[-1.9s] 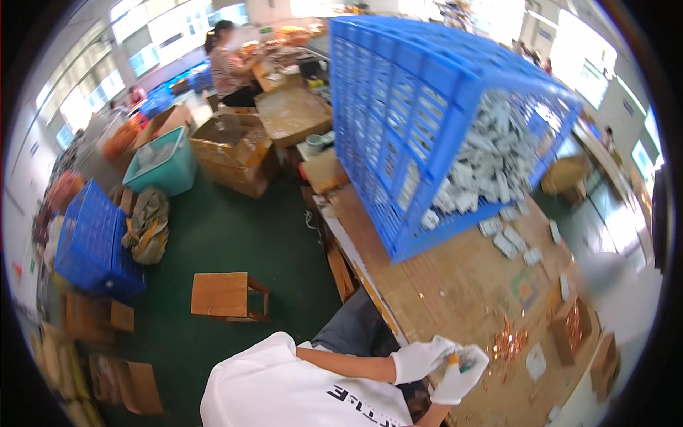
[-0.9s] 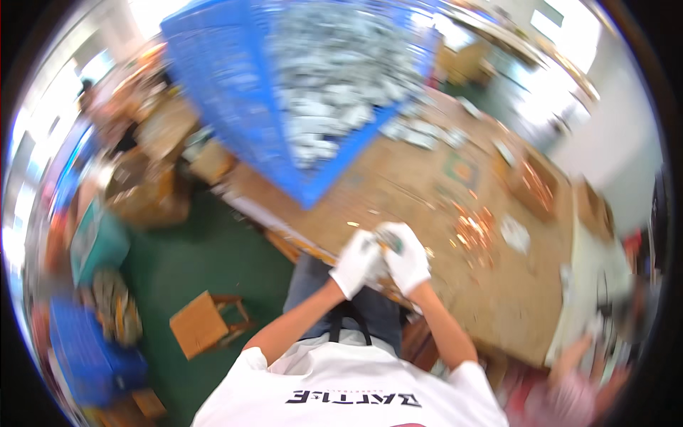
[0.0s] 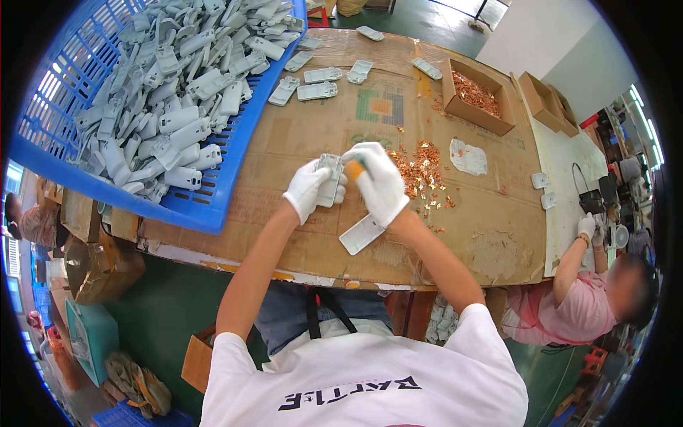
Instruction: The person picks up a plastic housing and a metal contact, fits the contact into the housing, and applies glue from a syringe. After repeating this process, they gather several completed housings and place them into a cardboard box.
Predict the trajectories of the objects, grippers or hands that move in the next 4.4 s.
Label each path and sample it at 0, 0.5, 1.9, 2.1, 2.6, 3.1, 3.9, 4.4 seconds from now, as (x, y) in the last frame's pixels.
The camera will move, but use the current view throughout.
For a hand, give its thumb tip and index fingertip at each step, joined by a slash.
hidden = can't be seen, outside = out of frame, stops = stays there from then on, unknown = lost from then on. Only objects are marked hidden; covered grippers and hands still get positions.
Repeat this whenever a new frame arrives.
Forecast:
glue syringe with orange end: (359, 171) (346, 215) (353, 206) (350, 210) (345, 208) (348, 204) (353, 204) (357, 196)
white plastic housing: (328, 179) (355, 159) (361, 165) (361, 161) stops
left hand: (330, 169)/(340, 165) (353, 153)/(364, 148) (357, 158)/(367, 159) (362, 152)/(370, 154) (360, 152)/(368, 154) (360, 156)/(370, 157) stops
right hand: (353, 172)/(349, 157) (335, 234)/(346, 219) (341, 227)/(349, 211) (339, 230)/(346, 215) (330, 224)/(340, 214) (332, 222)/(341, 212) (336, 219)/(347, 211) (341, 210)/(351, 206)

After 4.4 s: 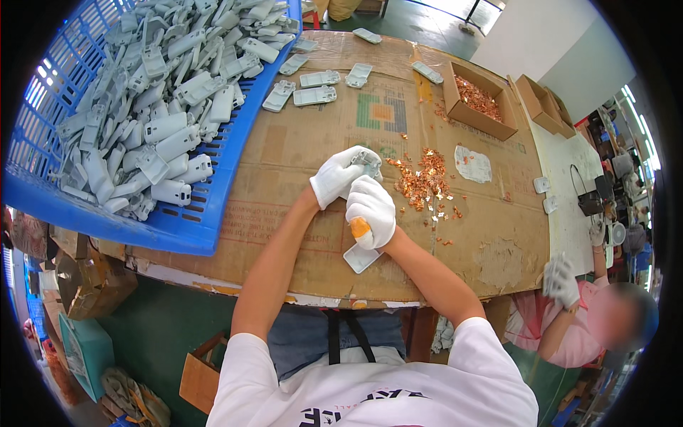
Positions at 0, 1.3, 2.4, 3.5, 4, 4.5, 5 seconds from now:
left hand: (364, 170)/(377, 162) (360, 175)/(379, 167) (360, 177)/(381, 168) (356, 167)/(373, 155) (358, 168)/(374, 156) (367, 165)/(372, 149) (369, 162)/(370, 142)
right hand: (346, 226)/(356, 221) (349, 236)/(359, 229) (349, 237)/(361, 226) (349, 247)/(358, 233) stops

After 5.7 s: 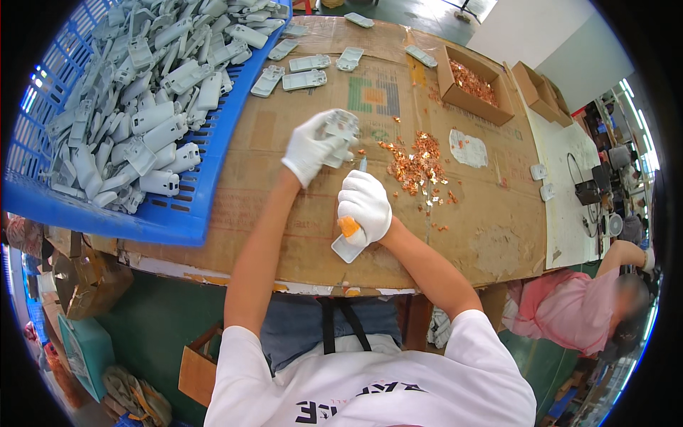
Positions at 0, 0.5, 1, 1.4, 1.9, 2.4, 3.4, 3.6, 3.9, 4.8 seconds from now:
glue syringe with orange end: (354, 204) (342, 194) (333, 202) (332, 207) (325, 212) (363, 159) (356, 178) (350, 183) (350, 181) (330, 300)
white plastic housing: (338, 137) (287, 185) (308, 206) (310, 202) (300, 199) (253, 162) (304, 249) (306, 250) (305, 248) (312, 297)
left hand: (345, 138)/(342, 115) (290, 189)/(295, 162) (317, 204)/(312, 176) (312, 205)/(307, 178) (302, 204)/(299, 179) (250, 174)/(253, 154) (308, 255)/(287, 224) (309, 256)/(289, 224) (309, 256)/(286, 224) (314, 301)/(293, 273)
right hand: (340, 229)/(353, 217) (319, 204)/(320, 187) (320, 203)/(310, 190) (323, 210)/(307, 194) (316, 214)/(302, 200) (360, 158)/(358, 150) (350, 177)/(345, 172) (349, 183)/(346, 178) (350, 185)/(344, 177) (329, 298)/(312, 276)

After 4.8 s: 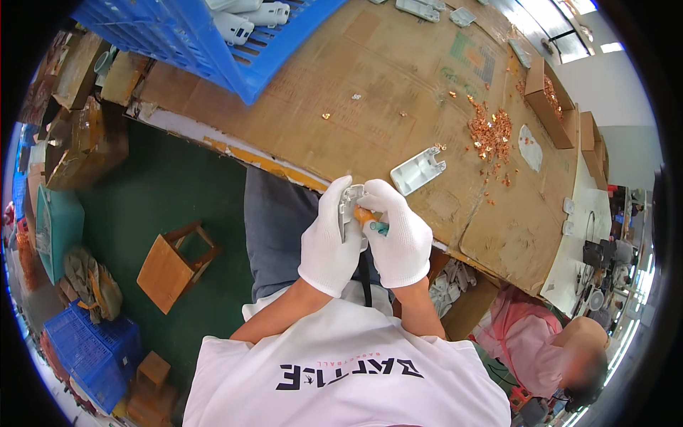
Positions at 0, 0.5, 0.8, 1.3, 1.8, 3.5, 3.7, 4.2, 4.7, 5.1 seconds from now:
glue syringe with orange end: (375, 223) (370, 216) (371, 230) (373, 262) (374, 260) (396, 316) (401, 320) (393, 309) (401, 304) (412, 321)
white plastic housing: (352, 213) (358, 218) (351, 232) (339, 237) (344, 239) (371, 263) (377, 260) (377, 256) (376, 254) (393, 264)
left hand: (350, 219)/(343, 178) (355, 231)/(354, 196) (353, 244)/(353, 207) (339, 242)/(340, 210) (343, 239)/(350, 217) (360, 259)/(381, 244) (365, 257)/(386, 239) (369, 256)/(386, 234) (367, 255)/(384, 234) (378, 261)/(394, 241)
right hand: (370, 221)/(370, 187) (370, 216)/(372, 190) (366, 232)/(366, 208) (362, 267)/(345, 233) (364, 267)/(351, 234) (410, 373)/(378, 345) (388, 361)/(383, 352) (387, 351)/(376, 342) (393, 344)/(388, 342) (425, 373)/(399, 351)

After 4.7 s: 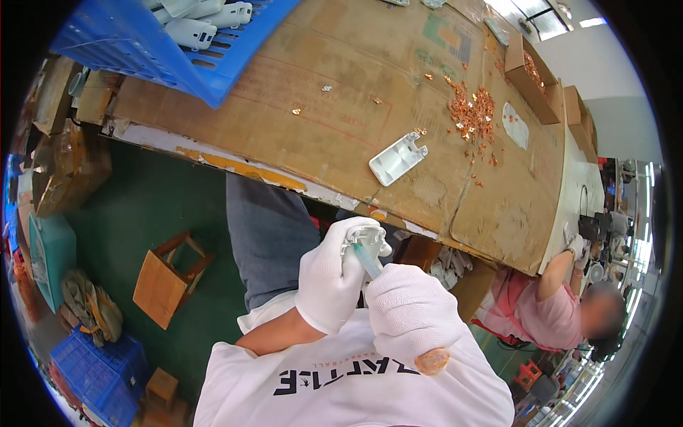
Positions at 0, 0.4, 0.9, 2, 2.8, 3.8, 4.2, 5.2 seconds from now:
glue syringe with orange end: (393, 300) (406, 317) (406, 313) (395, 311) (391, 283) (534, 201) (524, 194) (493, 176)
white plastic housing: (363, 248) (382, 257) (377, 256) (368, 248) (356, 238) hidden hidden hidden
white plastic housing: (191, 33) (191, 33) (191, 33) (191, 33) (191, 33) (191, 33) (191, 33) (266, 34)
left hand: (353, 250)/(369, 226) (366, 255)/(381, 233) (358, 255)/(376, 232) (356, 256)/(372, 222) (350, 241)/(364, 215) (369, 117)/(383, 90) (259, 42)/(256, 13) (303, 58)/(309, 49)
right hand: (388, 344)/(383, 341) (424, 372)/(395, 349) (417, 355)/(395, 347) (381, 348)/(380, 347) (395, 334)/(384, 328) (533, 206)/(536, 184) (556, 197)/(557, 196) (486, 174)/(485, 158)

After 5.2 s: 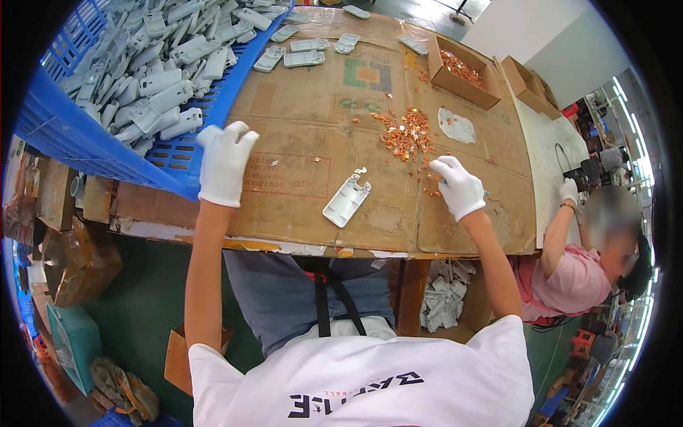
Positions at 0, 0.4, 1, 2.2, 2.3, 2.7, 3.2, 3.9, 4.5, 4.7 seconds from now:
glue syringe with orange end: (447, 180) (434, 184) (424, 179) (421, 182) (415, 189) (359, 245) (344, 239) (347, 250) (351, 258) (384, 293)
white plastic housing: (212, 138) (246, 131) hidden (252, 126) (266, 159) (318, 234) (302, 239) (320, 257) (315, 261) (318, 264)
left hand: (249, 143)/(251, 135) (259, 149)/(263, 140) (264, 127)/(256, 120) (249, 137)/(238, 103) (264, 162)/(243, 123) (321, 236)/(306, 207) (324, 246)/(313, 219) (329, 259)/(324, 237) (326, 251)/(330, 236) (329, 256)/(339, 242)
right hand: (441, 181)/(432, 168) (433, 186)/(424, 178) (420, 177)/(420, 170) (416, 183)/(414, 176) (409, 190)/(408, 180) (346, 243)/(345, 228) (336, 238)/(332, 227) (337, 253)/(331, 220) (344, 255)/(335, 236) (391, 328)/(372, 298)

